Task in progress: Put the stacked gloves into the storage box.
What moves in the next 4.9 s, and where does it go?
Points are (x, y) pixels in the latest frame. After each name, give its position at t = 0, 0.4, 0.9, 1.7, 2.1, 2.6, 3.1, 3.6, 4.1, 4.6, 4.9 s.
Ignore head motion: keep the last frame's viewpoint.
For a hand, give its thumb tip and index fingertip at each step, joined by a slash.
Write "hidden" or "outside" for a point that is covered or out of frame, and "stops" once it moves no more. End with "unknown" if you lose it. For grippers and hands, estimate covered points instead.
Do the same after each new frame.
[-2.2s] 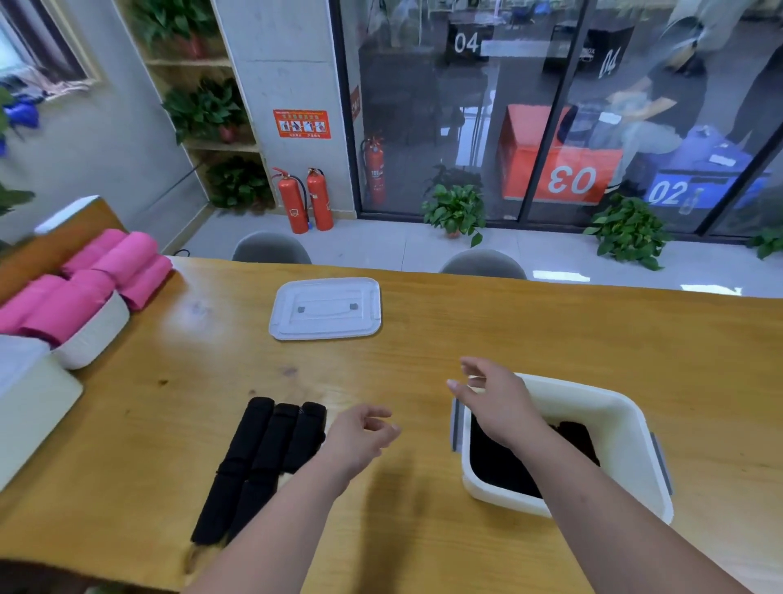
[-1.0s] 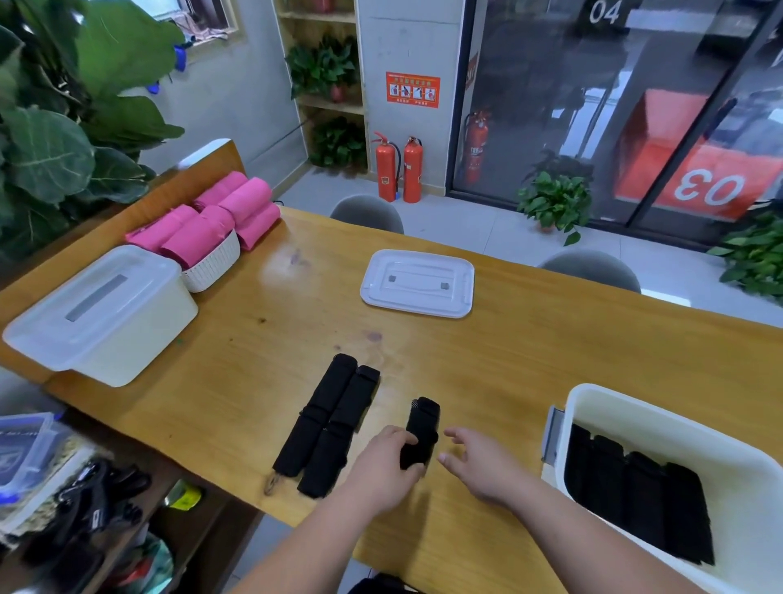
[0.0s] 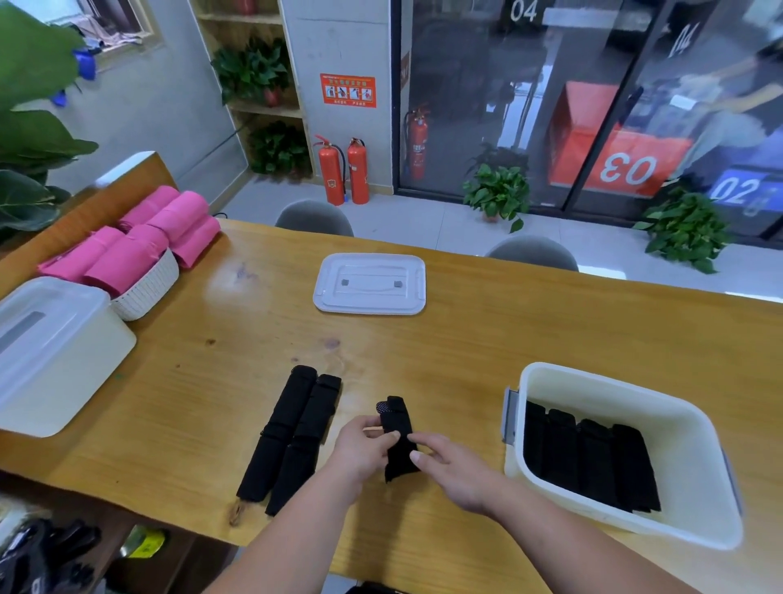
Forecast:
folded black gloves: (398, 437) (425, 404) (482, 386) (600, 435) (556, 439) (535, 435) (538, 435) stops
left hand: (395, 435)/(387, 423) (419, 401)/(412, 388) (474, 380)/(470, 364) (526, 408)/(514, 386) (524, 416)/(506, 388) (523, 415)/(504, 389) (522, 414)/(503, 390) (482, 407)/(464, 389) (412, 419)/(395, 400) (341, 455)/(321, 432) (312, 475)/(295, 452)
right hand: (413, 452)/(408, 434) (448, 402)/(441, 391) (490, 372)/(485, 359) (604, 426)/(595, 413) (557, 436)/(557, 420) (535, 439)/(545, 422) (539, 431)/(554, 410) (525, 382)/(529, 368) (442, 389)/(444, 374) (389, 426)/(390, 412) (378, 445)/(379, 430)

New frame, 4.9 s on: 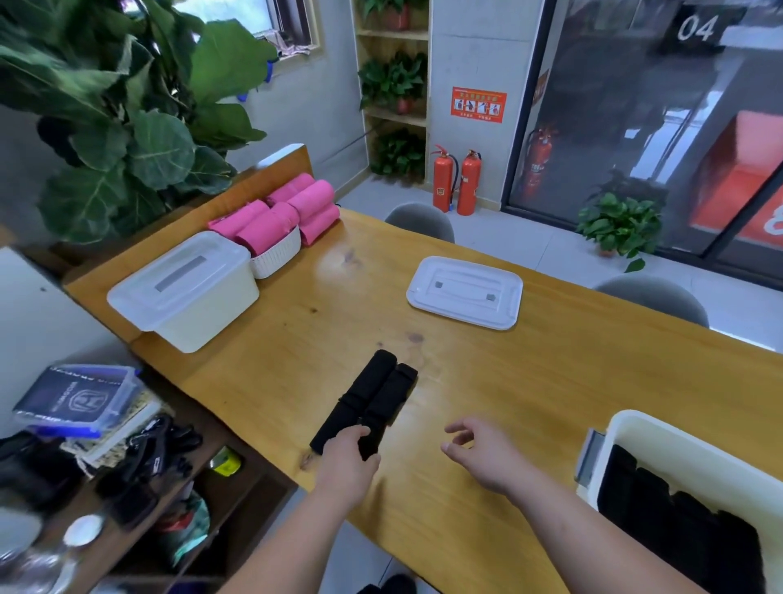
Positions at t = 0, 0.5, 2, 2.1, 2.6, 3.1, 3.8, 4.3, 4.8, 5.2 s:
folded black gloves: (367, 443) (414, 477) (467, 420) (478, 414) (548, 421) (643, 453) (701, 530) (662, 513) (651, 507) (651, 507)
left hand: (376, 450)/(365, 425) (395, 472)/(405, 454) (466, 417)/(455, 401) (478, 410)/(466, 394) (546, 416)/(535, 396) (626, 442)/(612, 423) (604, 460)/(586, 433) (587, 464)/(570, 438) (552, 454)/(538, 431) (502, 434)/(490, 414)
right hand: (443, 442)/(446, 429) (442, 476)/(444, 459) (485, 421)/(486, 397) (494, 411)/(495, 392) (565, 406)/(552, 400) (659, 449)/(644, 437) (692, 514)/(695, 510) (653, 509)/(661, 506) (661, 484)/(688, 478) (582, 399)/(596, 391)

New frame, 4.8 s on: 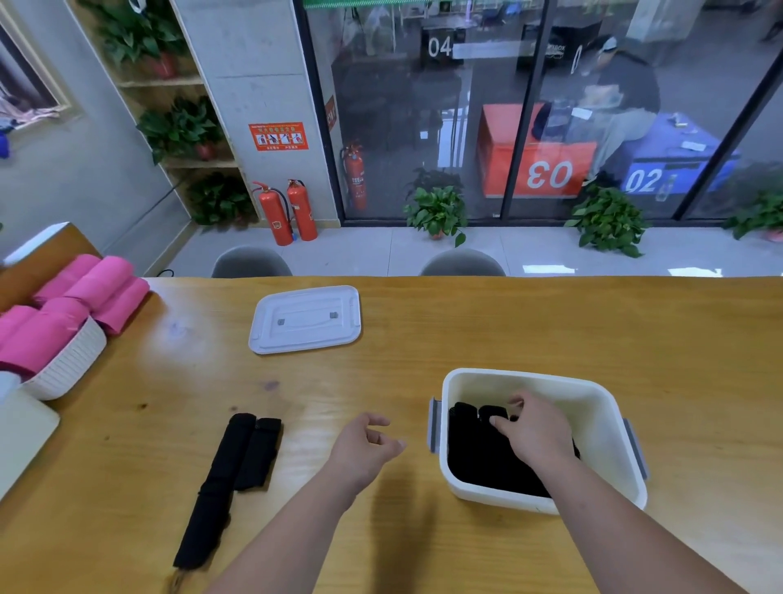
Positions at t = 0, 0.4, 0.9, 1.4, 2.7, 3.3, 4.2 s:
folded black gloves: (258, 454) (258, 454) (258, 454) (265, 451) (300, 470) (343, 424) (476, 398)
left hand: (404, 440)/(391, 424) (360, 445)/(347, 430) (286, 468)/(270, 448) (276, 474)/(259, 448) (303, 475)/(286, 467) (340, 433)/(338, 415) (440, 395)/(431, 385)
right hand: (492, 418)/(509, 403) (408, 381)/(416, 369) (328, 431)/(338, 414) (311, 455)/(318, 436) (333, 465)/(337, 450) (347, 408)/(350, 399) (487, 390)/(482, 385)

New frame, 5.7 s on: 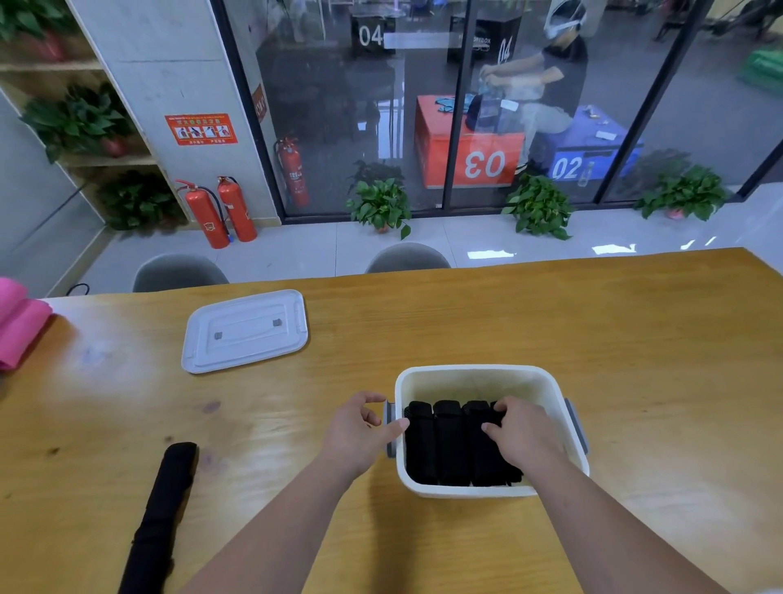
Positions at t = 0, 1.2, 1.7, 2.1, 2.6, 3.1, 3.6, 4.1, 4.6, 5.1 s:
folded black gloves: (170, 483) (170, 483) (171, 474) (181, 472) (191, 456) (252, 424) (338, 410) (417, 407) (503, 420) (518, 429)
left hand: (405, 416)/(386, 397) (213, 489)/(193, 478) (171, 484)/(154, 472) (168, 481)/(151, 477) (183, 462)/(170, 458) (249, 430)/(242, 412) (341, 414)/(331, 391) (419, 405)/(410, 386) (428, 406)/(418, 394) (427, 408)/(418, 396)
right hand: (487, 421)/(499, 407) (264, 460)/(267, 443) (232, 473)/(233, 459) (241, 470)/(241, 460) (254, 455)/(254, 447) (276, 419)/(276, 410) (345, 394)/(343, 388) (427, 396)/(421, 391) (510, 404)/(507, 400) (526, 413)/(538, 424)

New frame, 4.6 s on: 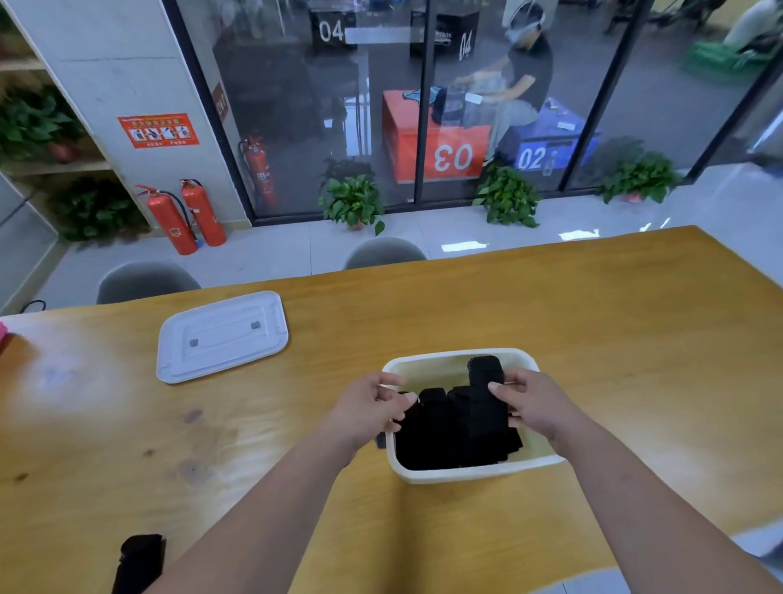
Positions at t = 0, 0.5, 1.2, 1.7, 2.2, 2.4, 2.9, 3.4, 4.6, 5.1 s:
folded black gloves: (487, 402) (501, 410) (494, 419) stops
folded black gloves: (138, 567) (138, 567) (138, 567) (138, 567) (138, 567) (138, 567) (138, 567) (131, 579) (209, 518) (293, 436)
left hand: (414, 394)/(404, 384) (413, 396)/(403, 385) (412, 397)/(402, 386) (404, 401)/(395, 388) (329, 437)/(318, 428) (294, 464)/(281, 454) (202, 547)/(184, 539) outside/(109, 579) (216, 521)/(197, 511) (297, 441)/(288, 420)
right hand: (492, 386)/(489, 382) (508, 394)/(519, 403) (510, 421)/(498, 401) (476, 395)/(473, 376) (361, 402)/(358, 379) (319, 427)/(313, 401) (255, 513)/(250, 481) (239, 550)/(235, 519) (265, 494)/(261, 474) (303, 415)/(304, 404)

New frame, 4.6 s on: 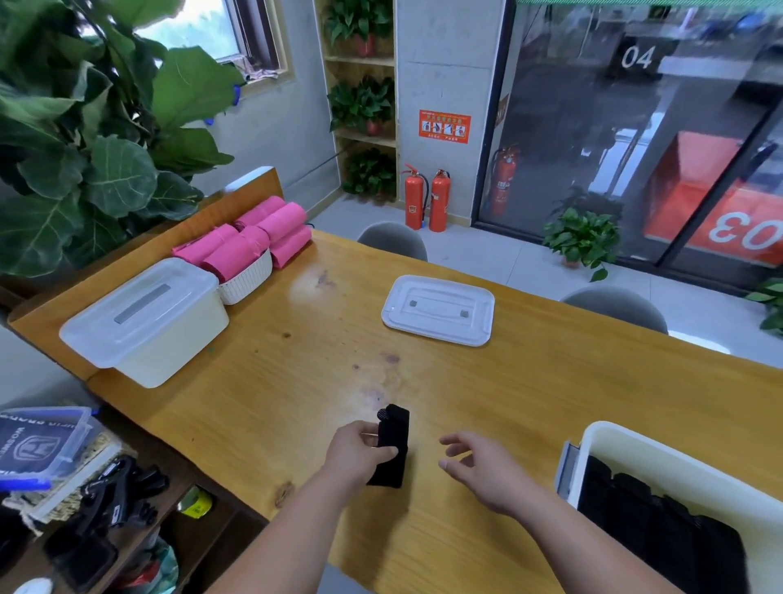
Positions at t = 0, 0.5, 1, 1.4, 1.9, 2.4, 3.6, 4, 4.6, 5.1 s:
folded black gloves: (390, 446) (490, 431) (595, 452) (704, 507) (637, 510) (603, 501) (606, 504) hidden hidden hidden
left hand: (393, 452)/(383, 434) (493, 436)/(488, 413) (594, 451)/(584, 430) (592, 475)/(576, 433) (588, 478)/(572, 437) (585, 476)/(567, 436) (491, 384)/(475, 371) (435, 351)/(423, 342) (407, 323)/(388, 308) (403, 322)/(388, 304)
right hand: (440, 459)/(440, 441) (513, 419)/(508, 409) (615, 454)/(609, 442) (724, 504)/(719, 498) (641, 498)/(644, 494) (607, 497)/(625, 469) (546, 382)/(551, 371) (497, 351)/(504, 345) (475, 341)/(491, 324) (469, 344)/(485, 322)

